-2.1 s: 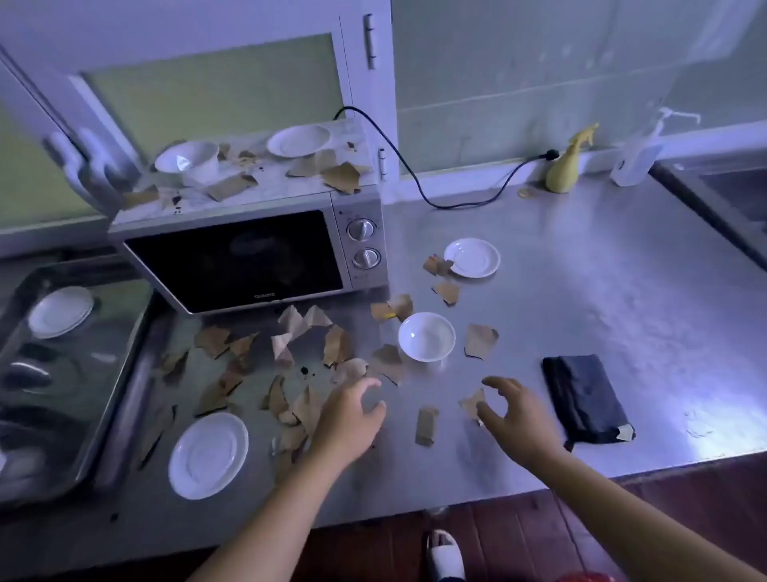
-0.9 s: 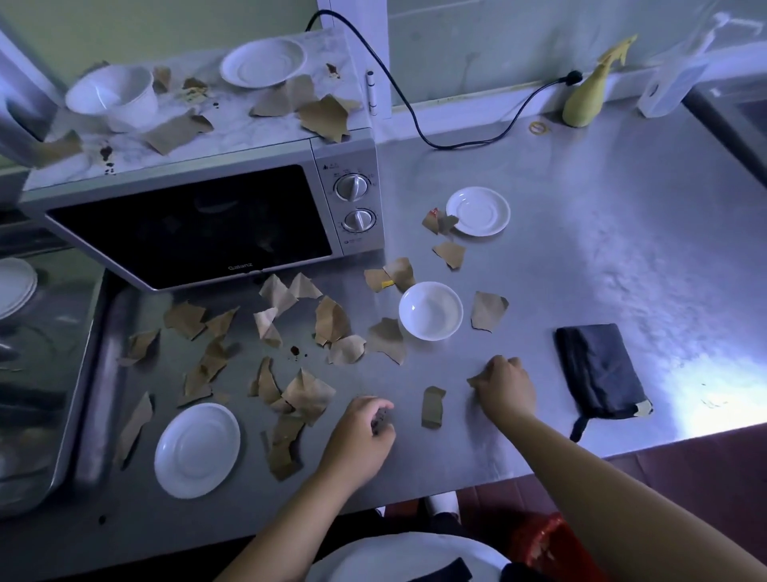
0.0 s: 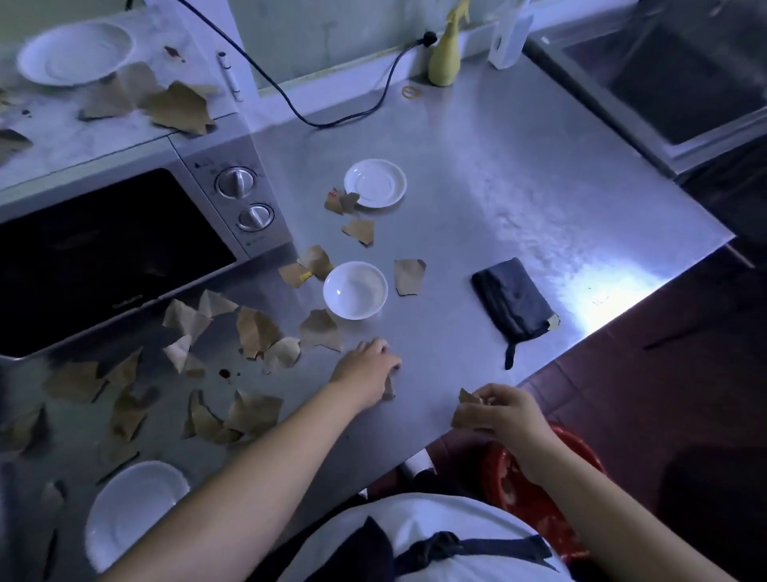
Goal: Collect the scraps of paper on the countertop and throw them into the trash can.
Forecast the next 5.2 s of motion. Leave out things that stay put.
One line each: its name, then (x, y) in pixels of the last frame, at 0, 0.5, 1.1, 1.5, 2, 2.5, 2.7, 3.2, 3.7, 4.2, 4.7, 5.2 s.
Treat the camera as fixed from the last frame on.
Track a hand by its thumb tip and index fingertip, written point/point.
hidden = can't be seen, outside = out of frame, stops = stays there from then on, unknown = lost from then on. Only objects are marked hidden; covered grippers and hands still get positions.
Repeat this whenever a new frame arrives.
bunch of brown paper scraps: (470, 398) (452, 393) (359, 403) (323, 422) (341, 404) (349, 394) (332, 383) (289, 401) (294, 398) (330, 386) (355, 384) (304, 429)
small rectangular paper scrap: (388, 386) (397, 369) (351, 417) hidden hidden hidden hidden hidden hidden hidden hidden hidden
large square paper scrap: (254, 412) (254, 412) (254, 412) (254, 412) (264, 412) (274, 387) (299, 379) (285, 401) hidden hidden hidden hidden
dark brown paper scrap: (237, 478) (237, 478) (237, 478) (237, 478) (237, 478) (237, 478) (237, 478) (237, 478) (237, 478) (246, 472) (249, 449) (300, 449)
left hand: (375, 376)/(396, 362) (390, 379)/(385, 379) (349, 413)/(351, 394) (264, 433)/(271, 421) (238, 411)/(237, 391) (258, 395)/(255, 388) (287, 401)/(273, 380) (276, 416)/(267, 414) (287, 413)/(273, 444) (249, 452)/(232, 439) (250, 454)/(246, 453) (283, 444)/(278, 434)
right hand: (457, 412)/(467, 411) (460, 399)/(457, 397) (370, 411)/(364, 400) (330, 420)/(327, 412) (343, 411)/(338, 401) (349, 406)/(347, 394) (333, 403)/(325, 399) (300, 400)/(290, 406) (303, 409)/(296, 408) (335, 398)/(332, 394) (361, 394)/(356, 389) (319, 420)/(310, 422)

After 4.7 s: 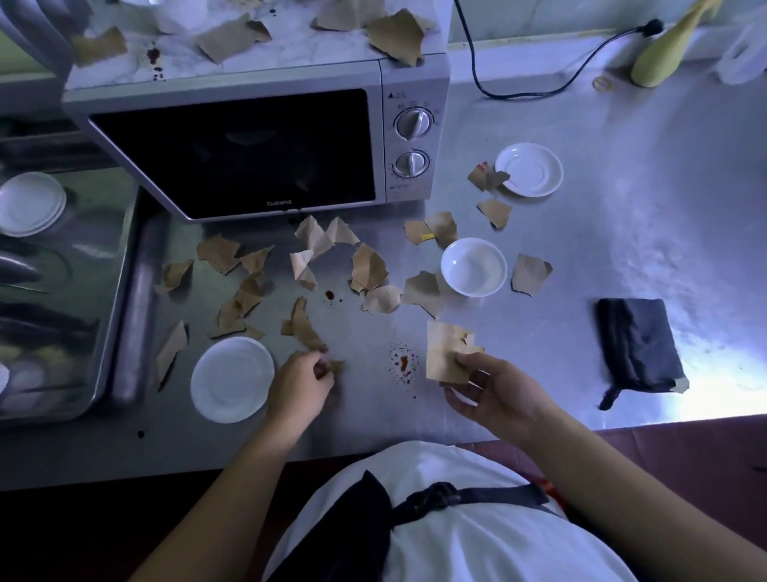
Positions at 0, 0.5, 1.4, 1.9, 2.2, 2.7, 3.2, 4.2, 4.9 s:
bunch of brown paper scraps: (451, 352) (397, 369) (387, 388) (407, 373) (412, 384) (381, 384) (354, 380) (279, 431) (208, 405)
dark brown paper scrap: (331, 366) (390, 386) hidden hidden hidden hidden hidden hidden hidden
curved brown paper scrap: (302, 324) (302, 324) (302, 324) (295, 309) (295, 306) (337, 342) hidden hidden hidden
left hand: (330, 371)/(328, 369) (380, 372)/(377, 361) (374, 381)/(365, 356) (316, 338)/(318, 332) (315, 346)/(326, 325) (330, 337)/(333, 314) (341, 367)/(343, 337) (267, 448)/(260, 442) (151, 374)/(154, 361)
right hand: (454, 362)/(449, 357) (410, 367)/(402, 365) (398, 395)/(407, 393) (418, 376)/(418, 369) (422, 383)/(416, 366) (394, 385)/(381, 378) (356, 381)/(347, 375) (293, 440)/(280, 434) (220, 411)/(207, 405)

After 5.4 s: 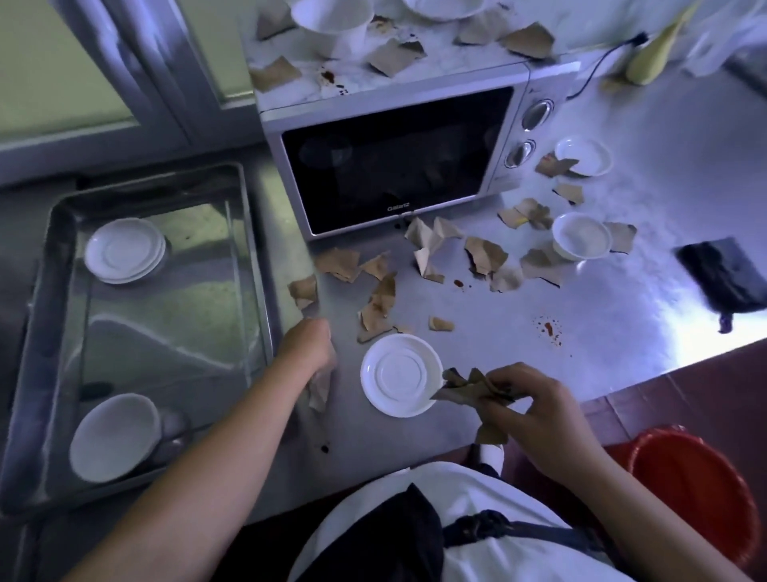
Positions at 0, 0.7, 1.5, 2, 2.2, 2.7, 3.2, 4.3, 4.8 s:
bunch of brown paper scraps: (475, 394) (412, 402) (454, 389) (462, 401) (438, 408) (438, 411) (503, 416) (517, 403) (525, 394)
long narrow paper scrap: (320, 382) (407, 384) hidden hidden hidden hidden hidden hidden hidden
small curled paper scrap: (303, 290) (303, 290) (316, 287) (347, 309) (417, 380) (410, 385) hidden hidden hidden
torn brown paper scrap: (373, 322) (373, 322) (373, 322) (373, 322) (373, 322) (373, 322) (372, 313) (374, 327) (390, 295)
left hand: (316, 350)/(325, 345) (390, 386)/(398, 377) (315, 301)/(309, 282) (344, 314)/(338, 313) (403, 387)/(398, 377) (405, 363)/(415, 374) (377, 320)/(366, 307) (369, 330)/(364, 322) (392, 293)/(386, 287)
right hand: (482, 406)/(479, 395) (421, 412)/(412, 403) (461, 397)/(457, 385) (462, 410)/(461, 399) (440, 414)/(434, 406) (451, 416)/(442, 401) (504, 422)/(503, 409) (522, 410)/(520, 393) (531, 402)/(528, 383)

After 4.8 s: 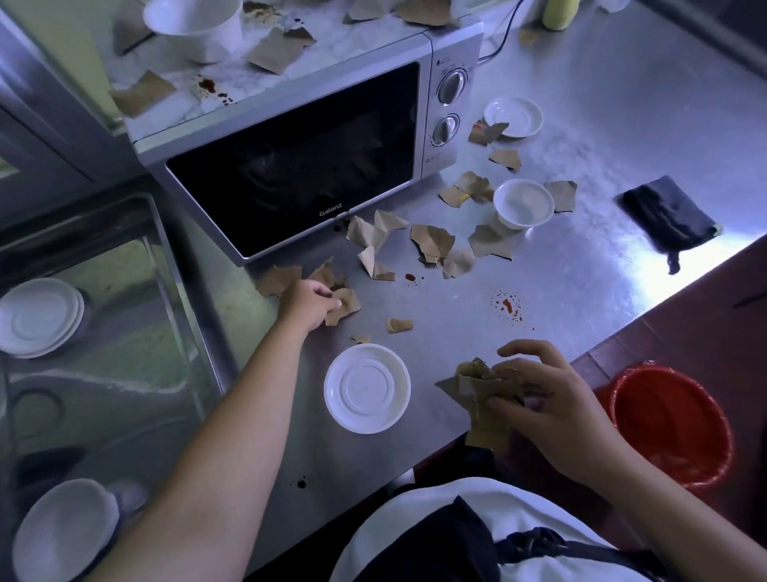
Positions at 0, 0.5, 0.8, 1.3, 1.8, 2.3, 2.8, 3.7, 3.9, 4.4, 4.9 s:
bunch of brown paper scraps: (483, 397) (523, 395) (531, 327) (540, 316) (579, 291) (611, 287) (582, 302) (536, 353) (527, 361) (516, 386) (530, 398)
torn brown paper scrap: (340, 306) (353, 311) (444, 315) hidden hidden hidden hidden hidden hidden hidden hidden
torn brown paper scrap: (348, 299) (356, 291) (438, 290) hidden hidden hidden hidden hidden hidden hidden hidden
small brown paper bit: (399, 324) (399, 324) (399, 324) (399, 324) (399, 324) (401, 323) (365, 333) (359, 331) (361, 333) (367, 332) (368, 335)
left hand: (341, 304)/(334, 299) (348, 306)/(343, 292) (440, 317)/(421, 299) (513, 338)/(512, 319) (403, 332)/(399, 323) (405, 327)/(403, 317) (361, 334)/(363, 326) (354, 349)/(354, 333) (357, 343)/(356, 338) (356, 339)/(365, 328) (356, 336)/(367, 334)
right hand: (491, 404)/(484, 386) (530, 399)/(524, 385) (533, 337)/(514, 314) (539, 327)/(527, 313) (571, 298)/(565, 285) (606, 293)/(604, 280) (579, 307)/(574, 293) (536, 361)/(534, 340) (529, 368)/(525, 346) (519, 391)/(516, 369) (530, 404)/(529, 381)

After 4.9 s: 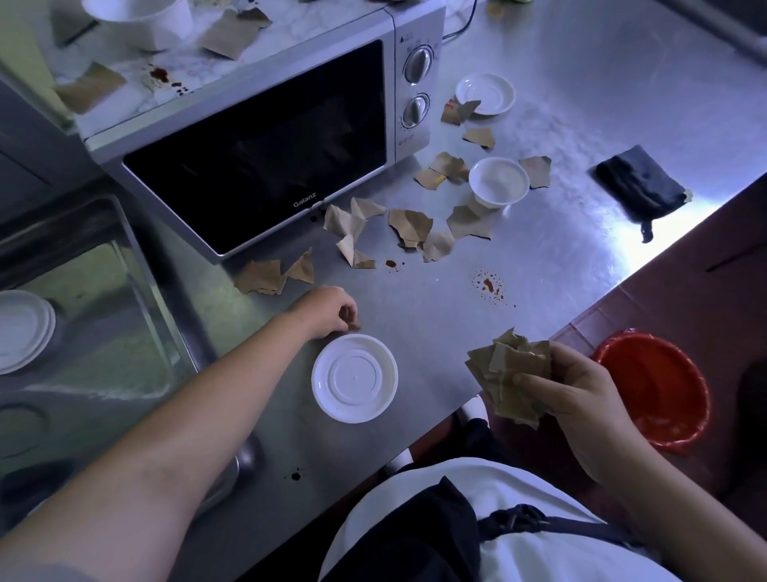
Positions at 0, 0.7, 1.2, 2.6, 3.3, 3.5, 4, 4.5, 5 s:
bunch of brown paper scraps: (511, 373) (483, 351) (494, 357) (605, 396) (601, 396) (601, 396) (601, 396) hidden hidden
small brown paper bit: (352, 324) (463, 358) hidden hidden hidden hidden hidden hidden hidden
stained brown paper scraps: (259, 277) (259, 277) (259, 277) (259, 277) (259, 277) (259, 277) (259, 277) (259, 277) (274, 283)
left hand: (340, 326)/(351, 324) (458, 365)/(462, 353) (499, 381)/(496, 384) (693, 376)/(689, 373) (708, 400)/(710, 397) (745, 382)/(738, 377) (615, 344)/(613, 337) (295, 312)/(286, 300) (265, 286)/(264, 275)
right hand: (512, 379)/(510, 357) (490, 365)/(489, 346) (509, 391)/(499, 362) outside outside outside (700, 321)/(703, 316) (487, 299)/(478, 301) (435, 300)/(425, 299)

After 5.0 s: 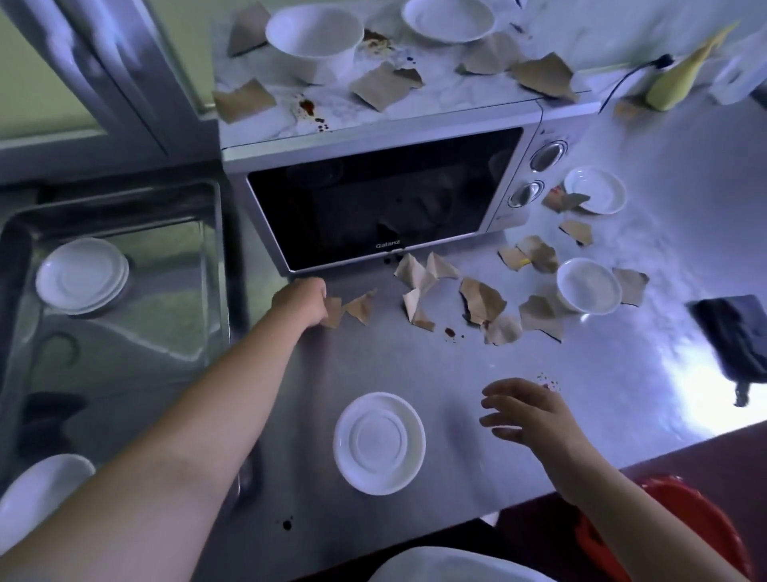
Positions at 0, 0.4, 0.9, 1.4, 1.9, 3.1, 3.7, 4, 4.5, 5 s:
stained brown paper scraps: (330, 312) (325, 356) (429, 370) (477, 376) (535, 400) (557, 370) (541, 380) (551, 371) (626, 374) (602, 366)
triangular brown paper scrap: (360, 307) (360, 307) (360, 307) (360, 307) (364, 301) (540, 377) (543, 392) hidden hidden hidden
folded pale paper scrap: (416, 308) (416, 308) (416, 308) (416, 308) (416, 308) (416, 308) (416, 308) (416, 308) (414, 306) (517, 349)
left hand: (321, 314)/(324, 302) (313, 348)/(313, 351) (415, 375)/(417, 370) (418, 378)/(431, 357) (376, 310)/(351, 292) (537, 388)/(533, 381) (555, 398)/(534, 391) (535, 366)/(524, 365) (417, 314)/(408, 311) (509, 357)/(509, 349)
right hand: (495, 402)/(484, 397) (475, 389)/(462, 388) (470, 367)/(455, 398) (489, 385)/(476, 380) (544, 410)/(536, 402) (562, 380)/(563, 377) (552, 378)/(545, 382) (566, 380)/(564, 377) (640, 379)/(634, 372) (615, 368)/(620, 366)

